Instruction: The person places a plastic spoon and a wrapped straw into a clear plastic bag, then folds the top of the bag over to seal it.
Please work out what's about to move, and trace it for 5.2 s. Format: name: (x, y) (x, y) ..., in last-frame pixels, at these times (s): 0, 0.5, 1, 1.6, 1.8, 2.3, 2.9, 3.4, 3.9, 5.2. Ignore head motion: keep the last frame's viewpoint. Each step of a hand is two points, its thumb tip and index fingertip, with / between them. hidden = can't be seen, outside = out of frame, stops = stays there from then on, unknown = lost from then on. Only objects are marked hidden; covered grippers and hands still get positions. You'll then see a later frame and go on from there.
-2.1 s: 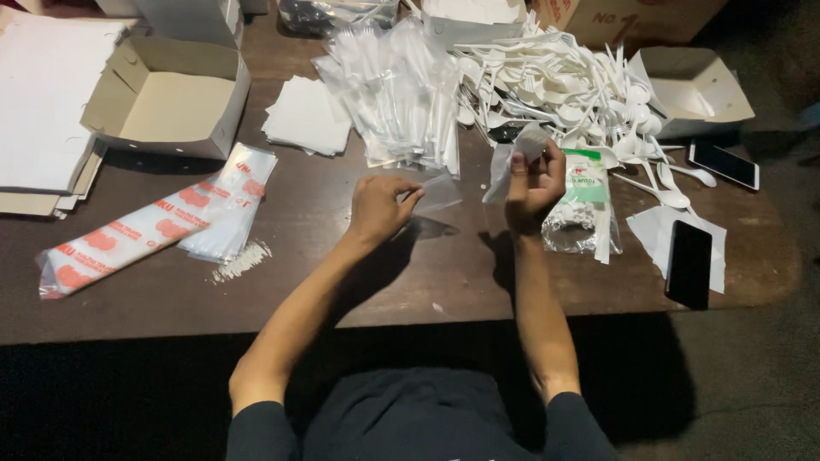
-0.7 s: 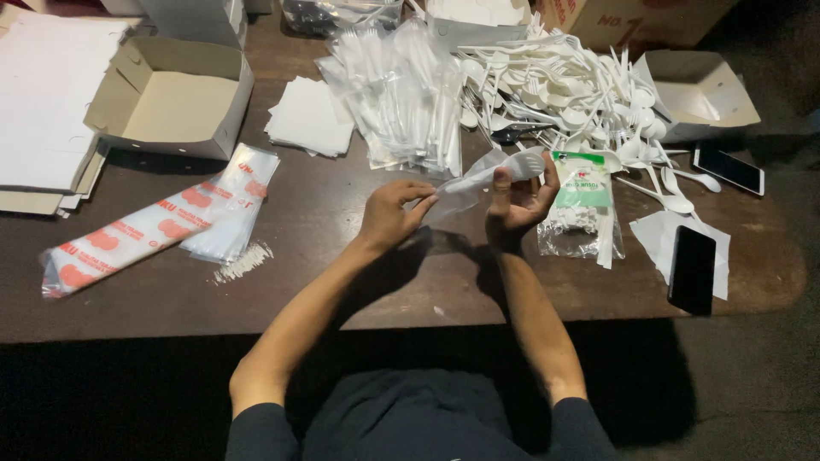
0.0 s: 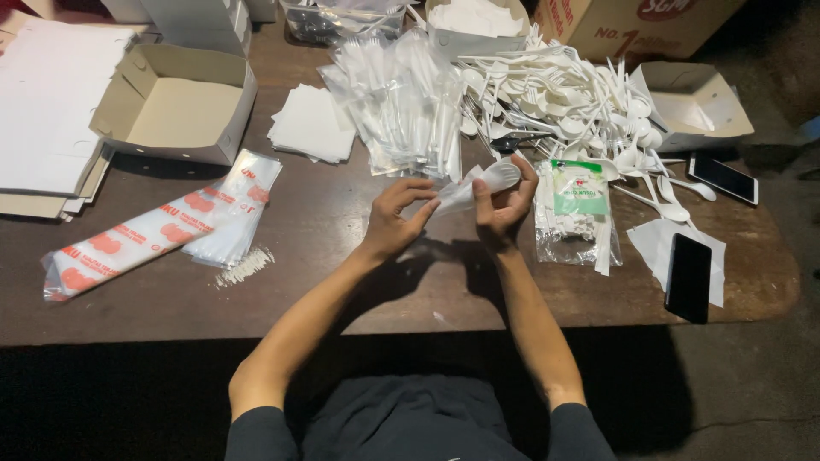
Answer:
clear plastic bag: (416, 215) (406, 227) (408, 229) (411, 222) (414, 223) (412, 232) (424, 231) (422, 231) (436, 230) (427, 232)
napkin-wrapped cutlery bundle: (471, 187) (457, 200) (442, 204) (428, 204) (425, 207) (417, 219) (427, 221) (431, 229) (444, 227) (431, 229)
left hand: (439, 201)/(437, 195) (433, 227)/(445, 191) (440, 222)/(443, 179) (437, 211)/(435, 168) (435, 209)/(433, 167) (438, 212)/(435, 169) (441, 218)/(431, 165) (432, 227)/(435, 214) (448, 228)/(452, 222) (604, 300)/(602, 266)
right hand: (469, 181)/(511, 160) (458, 196)/(495, 171) (459, 186)/(475, 175) (466, 182)/(470, 180) (462, 186)/(461, 192) (437, 203)/(440, 195) (448, 191)/(472, 156) (452, 231)/(464, 201) (481, 225)/(491, 203) (609, 273)/(609, 271)

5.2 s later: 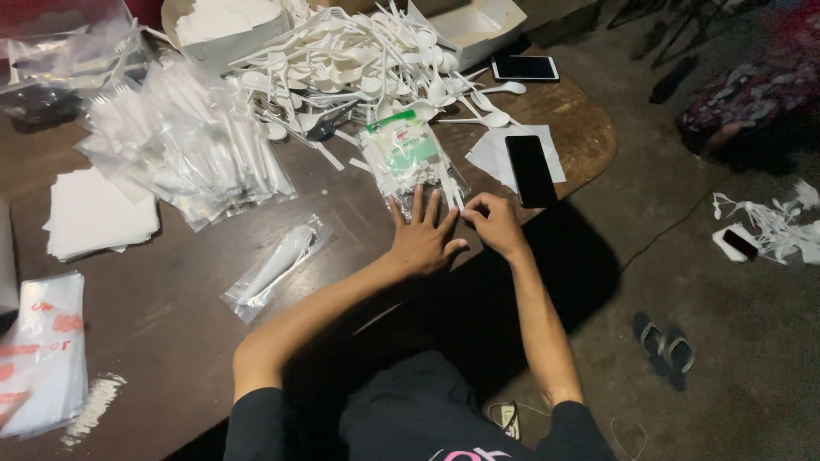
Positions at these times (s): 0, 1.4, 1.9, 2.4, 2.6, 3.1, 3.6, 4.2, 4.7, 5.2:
clear plastic bag: (278, 268) (286, 265) (280, 272) (276, 268) (271, 264) (252, 260) (241, 274) (216, 283) (214, 279) (218, 277)
napkin-wrapped cutlery bundle: (281, 262) (293, 259) (287, 265) (281, 263) (273, 261) (253, 258) (243, 270) (217, 280) stops
small paper-wrapped straw: (460, 209) (329, 240) (310, 258) hidden hidden hidden hidden hidden hidden hidden
left hand: (467, 241)/(455, 210) (288, 267)/(283, 252) (282, 263)/(272, 247) (270, 258)/(267, 254) (259, 256)/(258, 253) (244, 250)/(243, 248) (241, 255)/(215, 232) (236, 261)/(190, 229) (234, 261)/(219, 249) (231, 261)/(217, 248)
right hand: (465, 212)/(464, 210) (345, 225)/(338, 225) (322, 242)/(309, 221) (320, 234)/(304, 202) (311, 233)/(306, 185) (284, 228)/(276, 197) (249, 212)/(247, 208) (213, 230)/(215, 229) (223, 247)/(220, 236) (227, 250)/(232, 242)

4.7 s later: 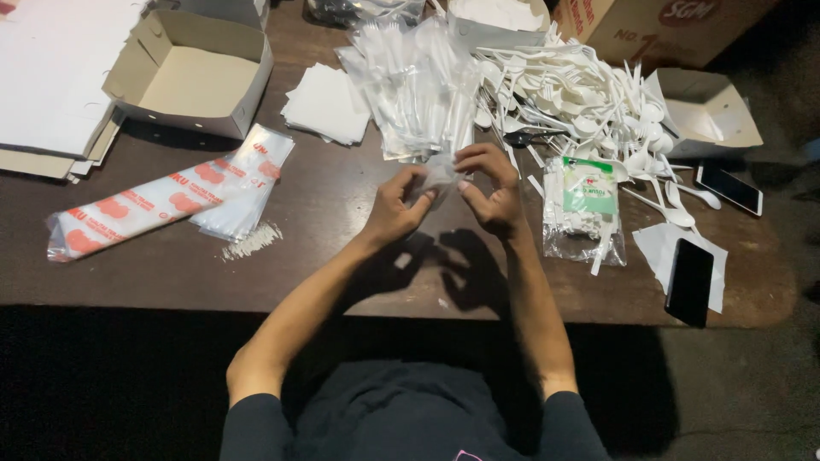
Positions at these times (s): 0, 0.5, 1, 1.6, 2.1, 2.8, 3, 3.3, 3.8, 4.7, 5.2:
clear plastic bag: (430, 199) (432, 199) (430, 198) (437, 203) (440, 218) (424, 224) (423, 217) (421, 219) (415, 206) (410, 201) (419, 197)
napkin-wrapped cutlery bundle: (432, 197) (432, 199) (432, 196) (437, 203) (440, 218) (422, 221) (420, 212) (417, 215) (415, 205) (408, 200) (419, 197)
left hand: (432, 195)/(431, 179) (433, 193)/(433, 177) (430, 188)/(427, 170) (425, 184)/(425, 163) (439, 192)/(435, 165) (419, 169)/(437, 164) (420, 176)/(427, 148) (418, 173)/(437, 164) (398, 155)/(416, 165) (400, 160)/(413, 171) (424, 173)/(421, 160)
right hand: (455, 179)/(457, 170) (449, 183)/(454, 180) (458, 170)/(462, 159) (454, 168)/(470, 141) (451, 182)/(447, 179) (417, 203)/(438, 159) (422, 203)/(439, 160) (416, 209)/(431, 164) (399, 216)/(419, 196) (402, 212)/(412, 212) (413, 203)/(423, 205)

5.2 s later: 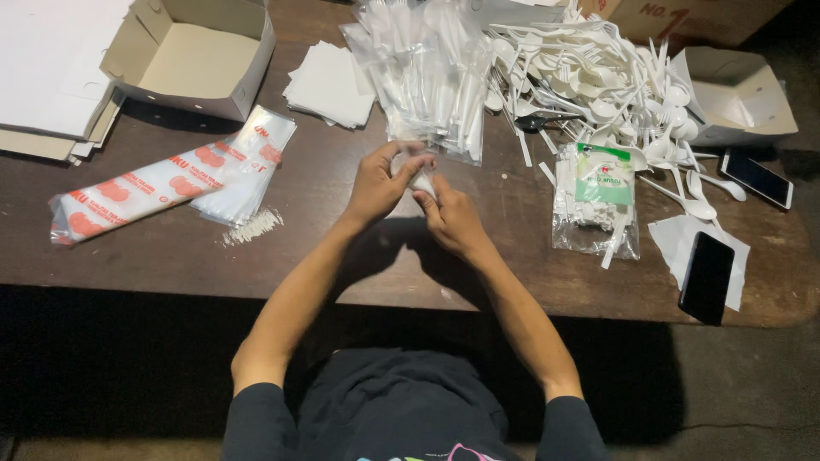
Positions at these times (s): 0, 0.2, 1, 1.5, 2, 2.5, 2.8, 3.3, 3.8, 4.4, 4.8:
clear plastic bag: (423, 184) (420, 181) (407, 170) (425, 117) (444, 33) (437, 61) hidden hidden hidden hidden hidden
napkin-wrapped cutlery bundle: (423, 184) (420, 181) (407, 169) (424, 109) (444, 30) (437, 54) hidden hidden hidden hidden hidden
white paper napkin: (329, 85) (329, 85) (329, 85) (329, 85) (329, 85) (329, 85) (329, 85) (329, 85) (326, 83) (434, 143) (450, 213)
left hand: (427, 160)/(425, 145) (422, 155)/(423, 148) (413, 135)/(412, 140) (400, 106)/(392, 90) (419, 155)/(401, 128) (417, 158)/(402, 129) (363, 124)/(365, 116) (318, 138)/(314, 129) (291, 109)/(283, 93) (406, 123)/(406, 91) (424, 196)/(423, 177)
right hand: (416, 191)/(427, 193) (422, 187)/(426, 183) (412, 199)/(412, 179) (426, 140)/(432, 126) (435, 30)/(445, 17) (423, 23)/(429, 16) (359, 90)/(356, 77) (352, 116)/(351, 111) (351, 75)/(353, 73) (470, 123)/(468, 123) (489, 182)/(491, 183)

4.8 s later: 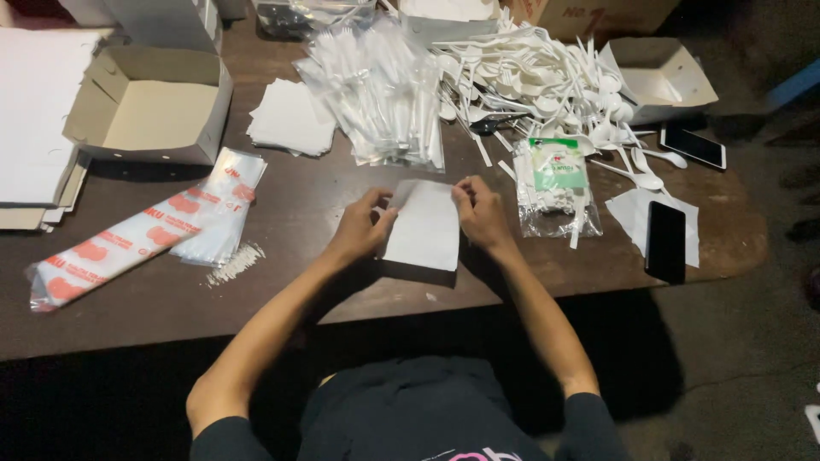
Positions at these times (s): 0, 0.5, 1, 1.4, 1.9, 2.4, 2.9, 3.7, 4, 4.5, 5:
white plastic fork: hidden hidden hidden hidden hidden hidden hidden (575, 79) (507, 95) (422, 217) (417, 220)
white plastic spoon: hidden hidden hidden hidden hidden hidden hidden (560, 120) (495, 154) (426, 219) (419, 222)
left hand: (397, 212)/(394, 194) (410, 237)/(409, 218) (442, 222)/(443, 210) (554, 200)/(563, 172) (557, 156)/(551, 152) (562, 121)/(556, 105) (566, 123)/(558, 116) (566, 109)/(568, 102) (498, 119)/(506, 116) (405, 220)/(401, 209) (382, 203)/(395, 191)
right hand: (454, 190)/(457, 190) (429, 226)/(429, 208) (484, 186)/(490, 179) (633, 183)/(633, 184) (585, 132)/(592, 129) (594, 127)/(597, 127) (589, 130)/(593, 129) (537, 136)/(553, 118) (499, 157)/(499, 153) (439, 219)/(443, 212) (425, 231)/(424, 221)

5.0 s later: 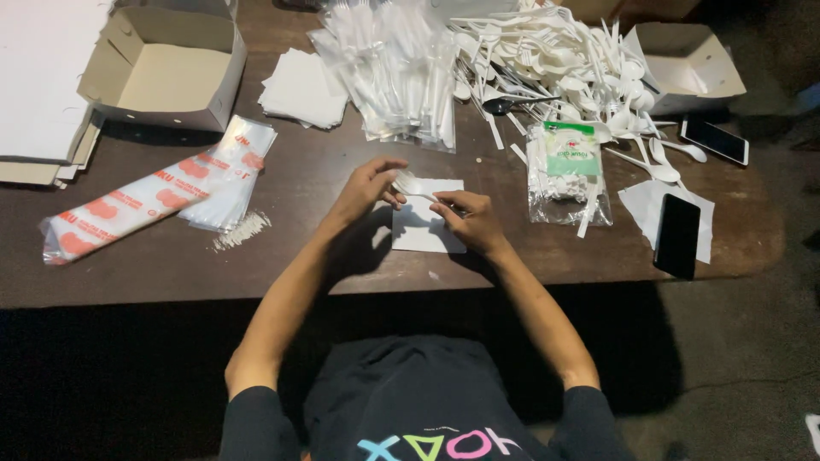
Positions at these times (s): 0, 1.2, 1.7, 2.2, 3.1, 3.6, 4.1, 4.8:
left hand: (391, 175)/(404, 163) (409, 183)/(399, 164) (416, 185)/(414, 177) (418, 208)/(422, 202) (414, 205)/(416, 202) (409, 204)/(408, 198) (422, 204)/(425, 185) (422, 204)/(411, 162)
right hand: (432, 204)/(431, 194) (431, 207)/(436, 205) (427, 209)/(434, 207) (435, 201)/(441, 198) (448, 199)/(455, 167) (432, 221)/(425, 191) (420, 223)/(424, 220) (434, 210)/(437, 205)

